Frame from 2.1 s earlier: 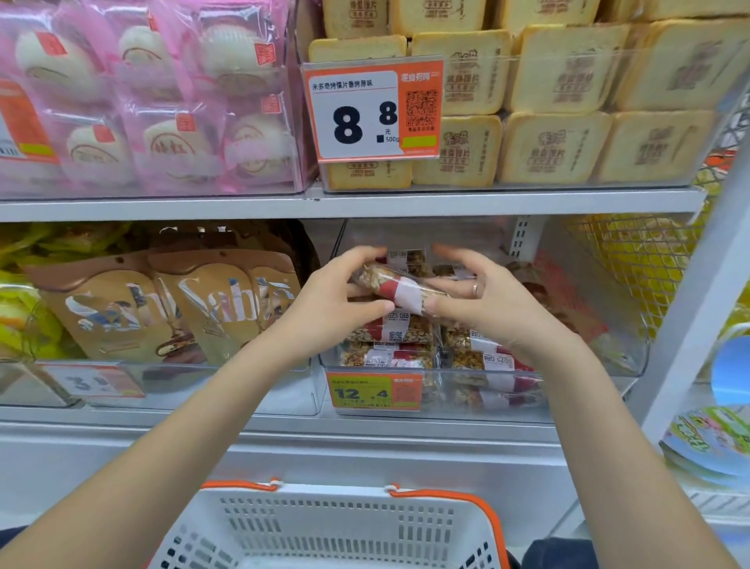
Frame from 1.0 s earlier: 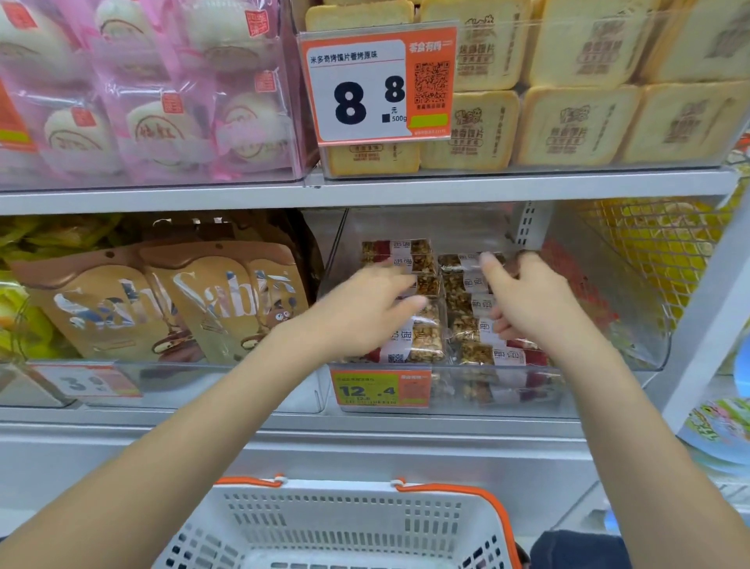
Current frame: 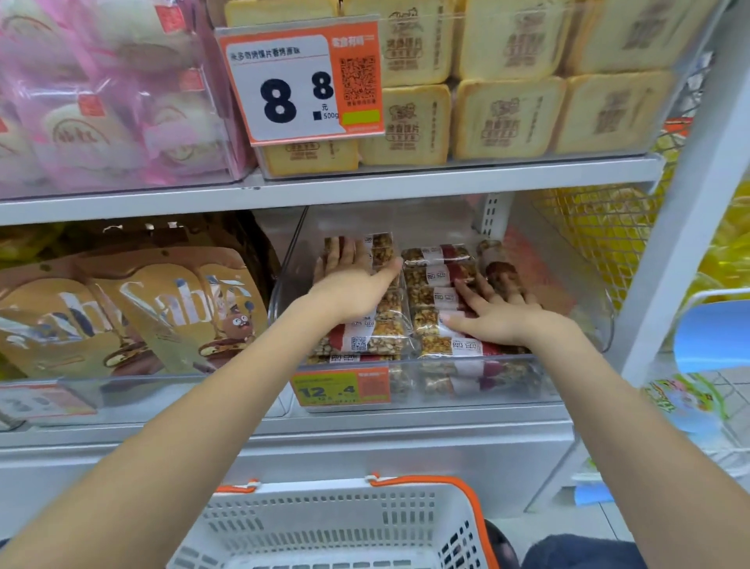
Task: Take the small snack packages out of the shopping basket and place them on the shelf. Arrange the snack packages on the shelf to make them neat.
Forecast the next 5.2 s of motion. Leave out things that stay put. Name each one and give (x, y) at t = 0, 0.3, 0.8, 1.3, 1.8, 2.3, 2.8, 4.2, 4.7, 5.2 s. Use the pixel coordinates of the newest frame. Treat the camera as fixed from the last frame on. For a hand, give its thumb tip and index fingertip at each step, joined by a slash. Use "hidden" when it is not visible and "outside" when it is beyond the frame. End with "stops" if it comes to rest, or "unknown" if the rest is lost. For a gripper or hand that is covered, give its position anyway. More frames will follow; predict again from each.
brown Sablé pouch: (56, 323) (56, 323) (56, 323) (56, 323) (56, 323) outside outside outside (65, 363) (96, 326)
brown Sablé pouch: (182, 311) (182, 311) (182, 311) (182, 311) (191, 305) (133, 349) (128, 364) (157, 368) (144, 366) (144, 366)
brown Sablé pouch: hidden hidden hidden hidden (24, 261) (24, 261) (24, 261) (86, 285) (71, 290) (25, 254)
brown Sablé pouch: hidden hidden hidden hidden hidden (101, 314) (101, 314) (101, 314) (101, 314) (128, 308)
left hand: (399, 261)/(361, 238) (386, 307)/(362, 267) (390, 318)/(367, 280) (375, 327)/(375, 278) (31, 377)/(61, 350) (110, 354)/(106, 265) (66, 333)/(94, 318) (79, 388)/(82, 381) outside/(4, 344) (5, 305)/outside
right hand: (440, 317)/(456, 285) (435, 291)/(452, 260) (408, 285)/(418, 259) (408, 304)/(414, 280) (192, 258)/(241, 216) (145, 356)/(167, 361) (84, 276)/(147, 335) (137, 254)/(147, 231) (137, 262)/(161, 228) (186, 308)/(183, 301)

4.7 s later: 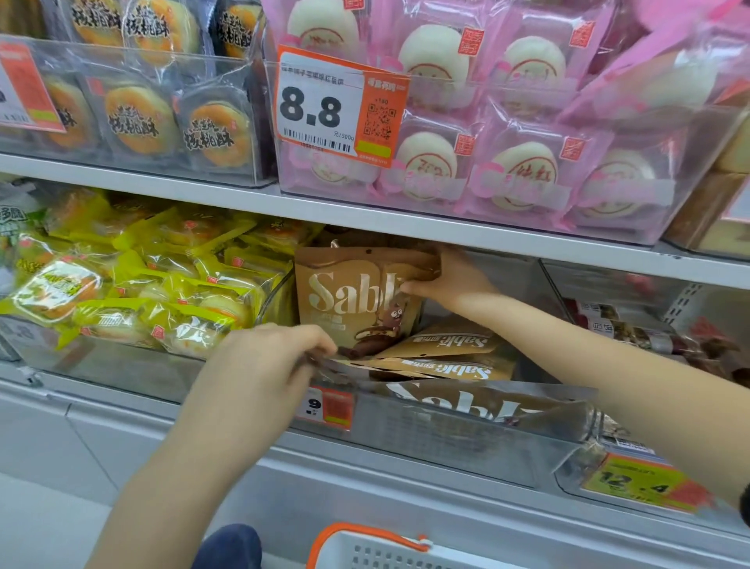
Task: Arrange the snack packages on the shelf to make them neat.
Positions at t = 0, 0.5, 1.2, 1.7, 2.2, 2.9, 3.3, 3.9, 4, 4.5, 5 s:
brown Sablé pouch: (342, 371) (356, 336) (384, 326) (388, 335) (304, 312) (301, 314) (308, 312) (321, 320) (324, 320) (344, 314) (344, 314)
brown Sablé pouch: (475, 411) (475, 411) (475, 411) (475, 411) (475, 411) (475, 411) (478, 378) (494, 393) (498, 399) (510, 391) (495, 430)
brown Sablé pouch: (356, 298) (382, 266) stops
brown Sablé pouch: (448, 341) (458, 338) (476, 309) (480, 299) (484, 291) (479, 293) (493, 284) stops
brown Sablé pouch: (457, 368) (457, 368) (457, 368) (457, 368) (457, 368) (457, 368) (457, 368) (493, 340) (489, 352) (479, 310) (484, 327)
left hand: (315, 358)/(339, 345) (322, 302)/(320, 298) (388, 355)/(416, 293) (422, 325)/(416, 321) (436, 332)/(421, 331) (436, 327)/(421, 323) (435, 315)/(421, 325) (465, 331)/(451, 343) (473, 331)/(455, 342) (486, 380)/(497, 363) (497, 396)/(498, 392)
right hand: (399, 282)/(414, 252) (467, 344)/(448, 333) (508, 290)/(498, 297) unknown

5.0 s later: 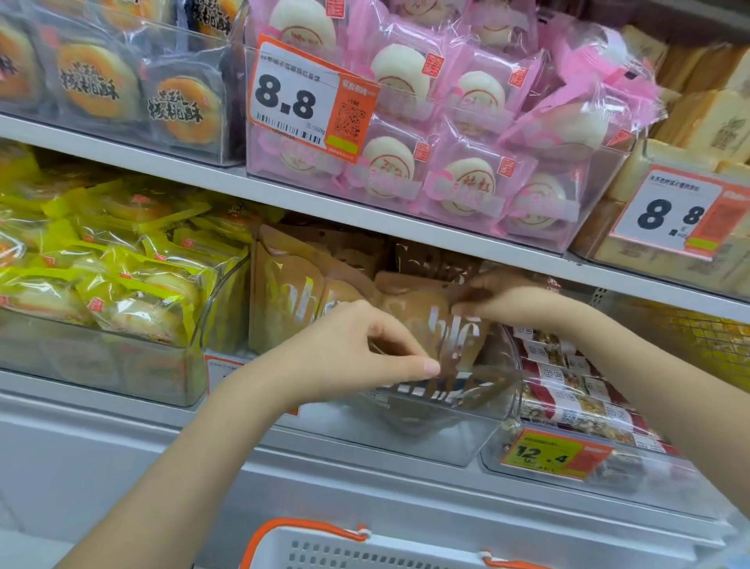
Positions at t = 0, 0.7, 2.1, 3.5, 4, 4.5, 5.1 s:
brown Sablé pouch: (302, 293) (302, 293) (302, 293) (302, 293) (302, 293) (302, 293) (333, 312)
brown Sablé pouch: (436, 393) (441, 390) (441, 388) (421, 397) (424, 384) (418, 378) (418, 332)
brown Sablé pouch: (428, 319) (409, 347) (417, 303) (438, 296) hidden hidden hidden
brown Sablé pouch: hidden (443, 371) (438, 369) (450, 376) (418, 309) (419, 304) hidden
left hand: (438, 368)/(439, 367) (405, 392)/(411, 381) (396, 383)/(401, 382) (354, 363)/(378, 343) (384, 359)/(383, 351) (379, 340)/(368, 341) (321, 321)/(315, 230)
right hand: (448, 307)/(450, 301) (432, 377)/(393, 343) (462, 277)/(470, 258) (432, 380)/(400, 360) (438, 275)/(435, 266) (447, 285)/(445, 258) (452, 296)/(441, 290)

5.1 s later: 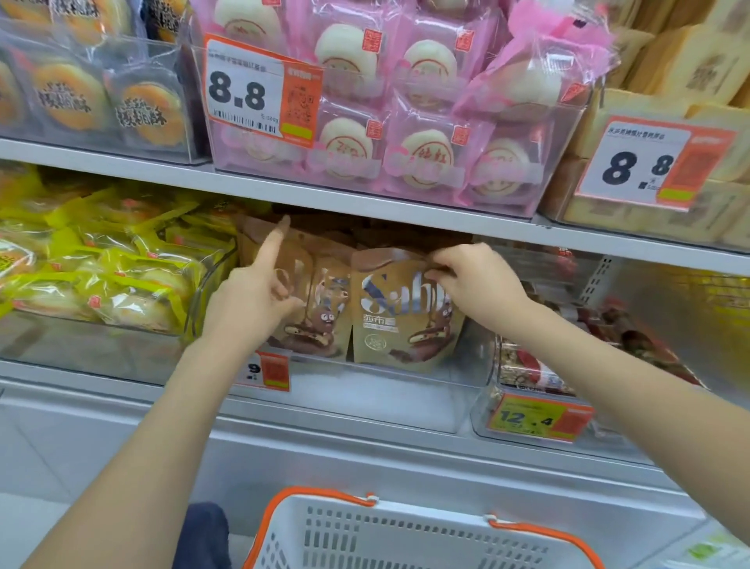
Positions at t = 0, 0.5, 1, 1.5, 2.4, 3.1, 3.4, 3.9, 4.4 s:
brown Sablé pouch: (307, 293) (310, 295) (310, 290) (295, 283) (293, 279) (296, 287) stops
brown Sablé pouch: (404, 309) (408, 304) (405, 307) (417, 294) (417, 294) (403, 309) stops
left hand: (306, 303)/(290, 216) (292, 237)/(281, 220) (301, 263)/(281, 225) (309, 328)/(308, 332) (289, 305)/(277, 278) (296, 309)/(262, 268) (361, 320)/(353, 302) (383, 334)/(362, 284) (365, 339)/(352, 324)
right hand: (431, 271)/(422, 266) (431, 260)/(431, 264) (438, 281)/(414, 230) (406, 345)/(348, 345) (360, 351)/(298, 322) (365, 291)/(359, 268) (429, 267)/(435, 231) (442, 261)/(439, 235) (446, 339)/(414, 270)

